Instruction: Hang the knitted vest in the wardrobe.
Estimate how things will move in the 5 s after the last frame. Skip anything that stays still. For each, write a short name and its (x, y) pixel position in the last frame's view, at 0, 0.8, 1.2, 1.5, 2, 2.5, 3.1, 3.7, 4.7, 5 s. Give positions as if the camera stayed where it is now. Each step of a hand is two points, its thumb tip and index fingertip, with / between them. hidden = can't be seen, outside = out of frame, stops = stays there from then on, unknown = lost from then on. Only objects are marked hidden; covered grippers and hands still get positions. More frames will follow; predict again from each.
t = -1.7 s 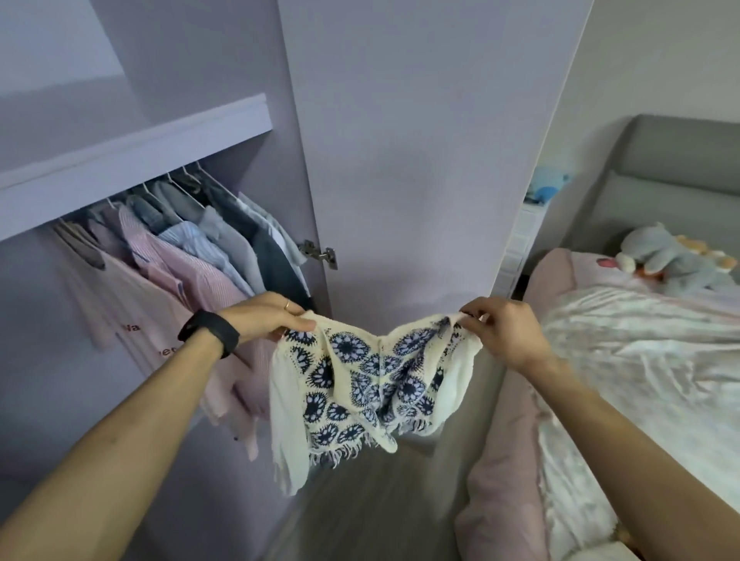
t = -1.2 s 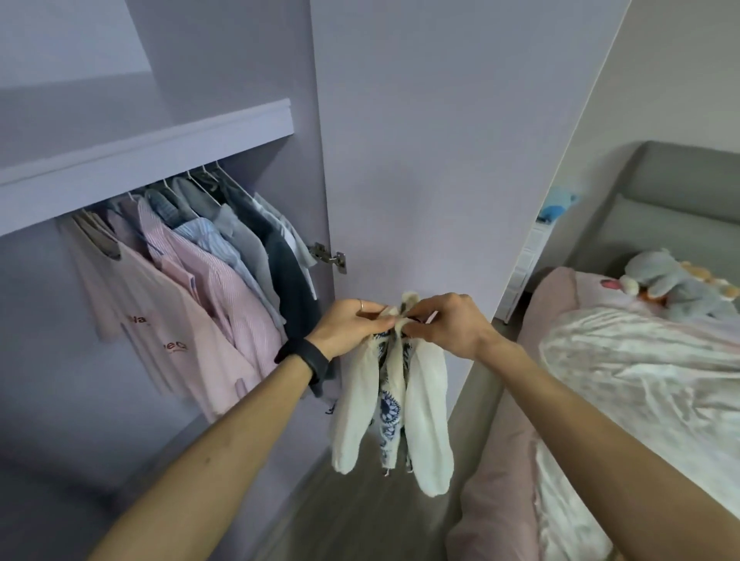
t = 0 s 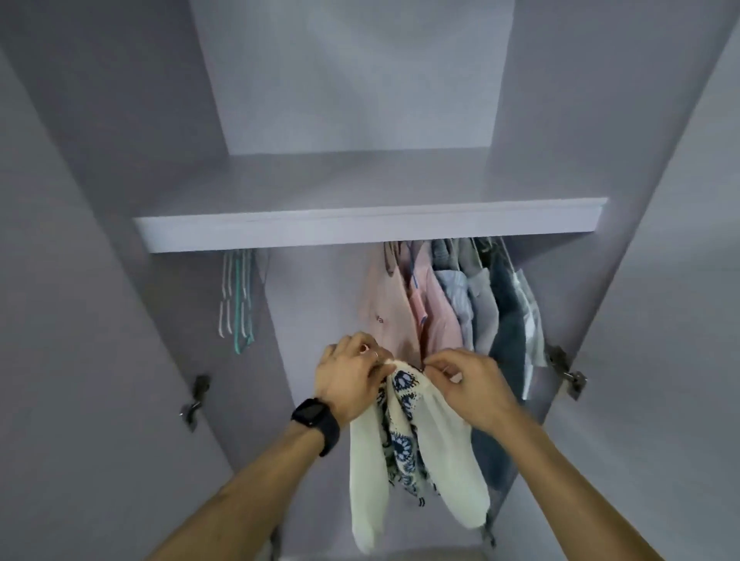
cream and navy knitted vest: (407, 434) (194, 460) (199, 474) (200, 473) (277, 503) (376, 556) (359, 482) (382, 459) (372, 479) (397, 473)
light blue wire hanger: (264, 275) (264, 275) (249, 255) (276, 270) (329, 355) (392, 429) (376, 406) (428, 373) (432, 443) (421, 412)
left hand: (392, 362)/(389, 355) (172, 370)/(168, 347) (175, 376)/(171, 346) (173, 377)/(168, 365) (289, 432)/(286, 430) (328, 448)/(346, 451) (378, 412)/(371, 415) (316, 403)/(302, 414) (380, 377)/(383, 387) (418, 394)/(416, 398)
right hand: (427, 372)/(422, 366) (243, 313)/(248, 315) (242, 305)/(256, 308) (277, 289)/(289, 295) (382, 397)/(374, 423) (412, 400)/(401, 408) (377, 424)/(383, 417) (435, 388)/(435, 387) (444, 437)/(441, 442) (417, 398)/(413, 401)

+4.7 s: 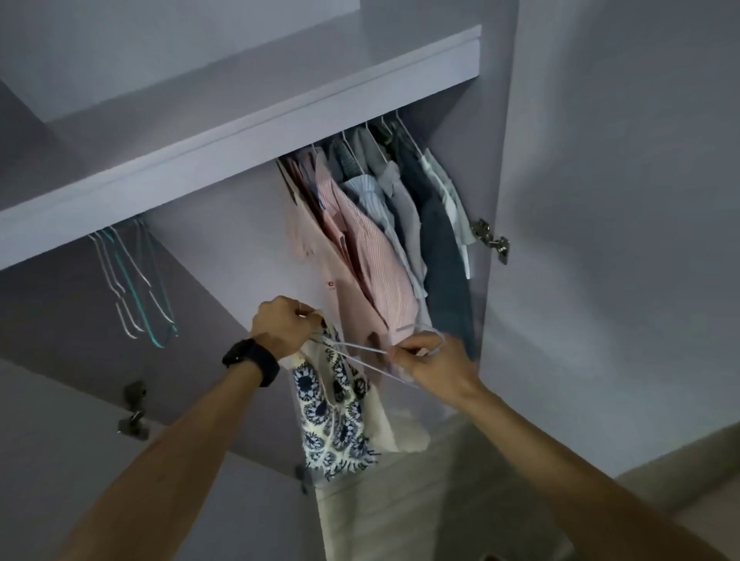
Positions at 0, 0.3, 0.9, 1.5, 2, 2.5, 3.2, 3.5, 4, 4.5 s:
cream and navy knitted vest: (335, 411) (351, 399) (330, 377) (302, 352) (280, 365) (293, 331) (301, 340) (293, 340) (285, 351) (285, 380)
light blue wire hanger: (387, 356) (370, 332) (341, 275) (260, 238) (231, 253) (238, 270) (252, 263) (249, 269) (256, 280) (247, 311)
left hand: (316, 314)/(321, 323) (350, 320)/(353, 323) (292, 269)/(298, 267) (224, 255)/(233, 253) (186, 265)/(196, 262) (165, 267)/(170, 266) (199, 266)/(205, 260) (226, 299)/(229, 280) (213, 296)/(218, 291) (213, 343)/(208, 332)
right hand: (390, 350)/(389, 355) (354, 323)/(352, 327) (385, 289)/(386, 299) (287, 288)/(294, 296) (309, 283)/(309, 279) (356, 225)/(354, 229) (326, 216)/(343, 228) (296, 215)/(307, 229) (294, 275)/(291, 265) (286, 294)/(289, 292)

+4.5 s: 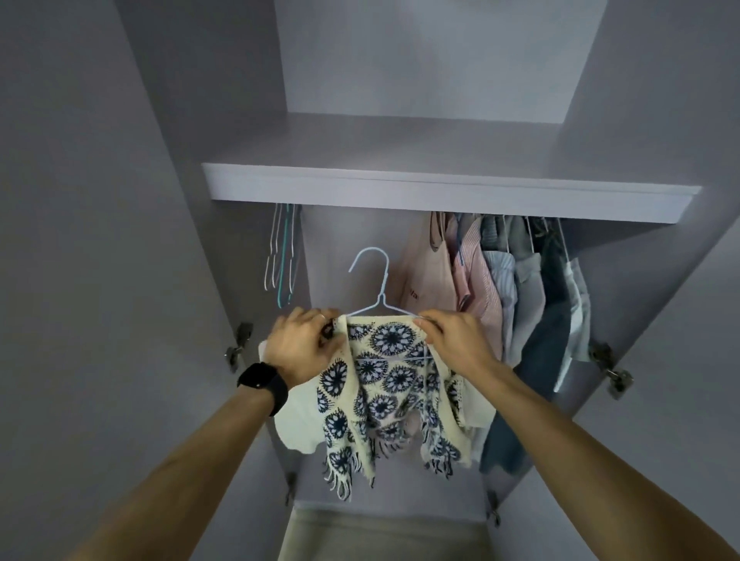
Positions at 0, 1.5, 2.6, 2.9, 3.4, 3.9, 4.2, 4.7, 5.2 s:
cream and navy knitted vest: (379, 391) (383, 395) (387, 402) (388, 399) (396, 364) (393, 336) (398, 316) (395, 322) (405, 317)
light blue wire hanger: (382, 318) (391, 327) (392, 327) (391, 312) (399, 271) (410, 263) (419, 236) (413, 237) (418, 233)
left hand: (342, 329)/(338, 318) (395, 310)/(391, 317) (399, 308)/(388, 320) (394, 293)/(390, 289) (348, 212)/(340, 164) (343, 204)/(339, 168) (340, 208)/(337, 173) (344, 213)/(337, 176) (367, 296)/(364, 253)
right hand: (416, 321)/(415, 320) (442, 347)/(434, 330) (444, 343)/(441, 344) (447, 329)/(450, 335) (428, 304)/(428, 312) (414, 283)/(414, 290) (423, 252)/(427, 261) (417, 262)/(425, 265) (444, 303)/(439, 299)

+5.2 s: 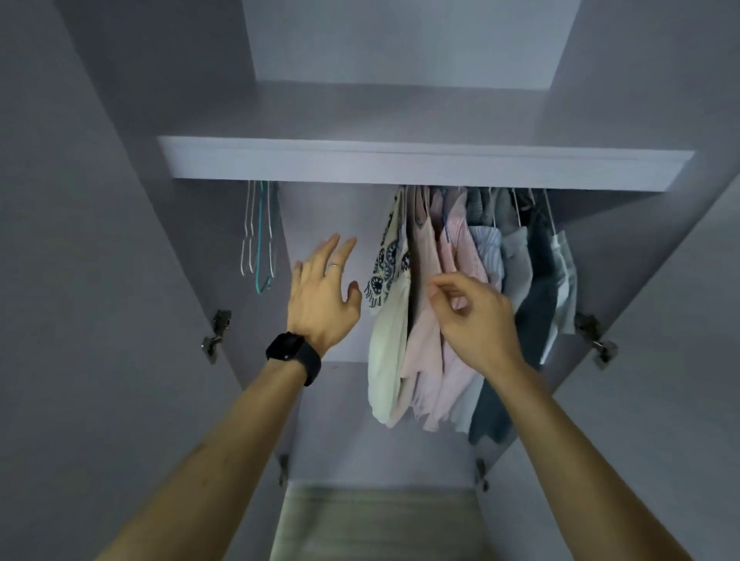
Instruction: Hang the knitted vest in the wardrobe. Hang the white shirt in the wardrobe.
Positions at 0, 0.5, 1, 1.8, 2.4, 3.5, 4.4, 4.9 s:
white shirt with tan bows: hidden hidden outside outside outside outside outside (580, 545)
left hand: (351, 283)/(346, 237) (450, 411)/(458, 380) outside outside outside outside (668, 458)/(655, 453) (612, 392)/(598, 394)
right hand: (434, 289)/(428, 285) (522, 455)/(520, 441) outside unknown

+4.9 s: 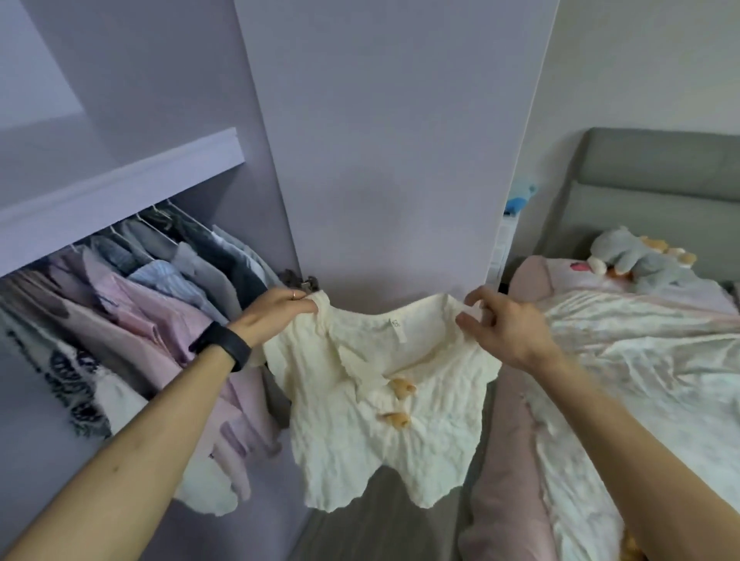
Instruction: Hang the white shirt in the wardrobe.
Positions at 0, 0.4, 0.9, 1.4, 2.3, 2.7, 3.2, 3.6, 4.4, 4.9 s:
white shirt with tan bows: (382, 399) (350, 409) (345, 413) (341, 421) (234, 471) outside outside outside outside outside
white wire hanger: hidden hidden hidden hidden outside outside outside outside outside (81, 532)
left hand: (319, 304)/(317, 312) (290, 324)/(296, 325) (284, 326)/(279, 327) (312, 337)/(315, 325) (164, 431)/(161, 430) outside outside outside outside (128, 552)/outside
right hand: (462, 313)/(470, 307) (416, 325)/(421, 320) (393, 335)/(412, 343) (327, 334)/(318, 329) (209, 404)/(205, 403) (95, 475)/(77, 476) outside outside outside (195, 442)/(245, 438)

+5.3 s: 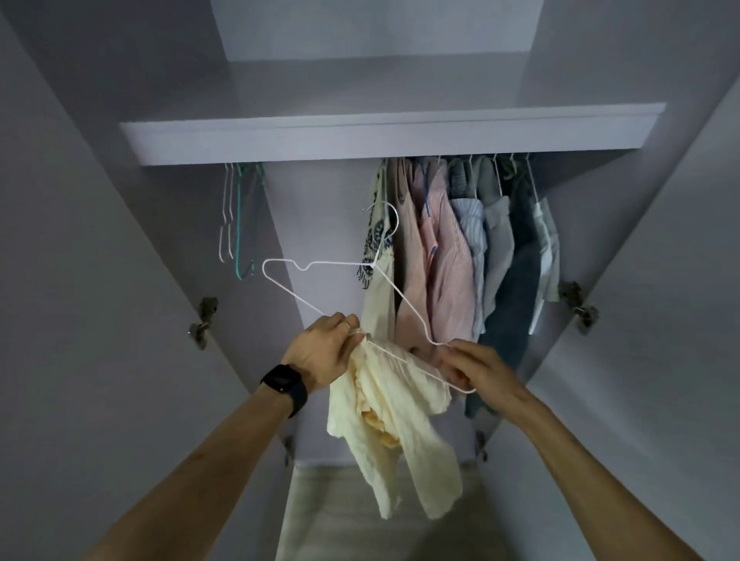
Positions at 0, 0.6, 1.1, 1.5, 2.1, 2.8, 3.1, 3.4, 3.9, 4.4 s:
white shirt with tan bows: (391, 419) (388, 400) (395, 389) (393, 390) (354, 365) (420, 371) (408, 380) (387, 376) (358, 356) (344, 377)
white wire hanger: (368, 307) (435, 319) (445, 337) (483, 336) (490, 350) (467, 305) (459, 301) (452, 301) (403, 259) (320, 288)
left hand: (359, 333)/(352, 334) (398, 330)/(391, 329) (363, 298)/(350, 311) (305, 310)/(308, 311) (373, 280)/(369, 285) (414, 277)/(412, 275) (425, 287)/(420, 284) (417, 283)/(414, 280) (361, 252)/(341, 260) (275, 281)/(271, 282)
right hand: (437, 350)/(442, 377) (434, 276)/(444, 303) (422, 307)/(427, 314) (464, 308)/(470, 311) (488, 323)/(495, 343) (450, 272)/(461, 295) (434, 268)/(437, 291) (432, 276)/(443, 279) (406, 340)/(412, 339) (428, 294)/(433, 295)

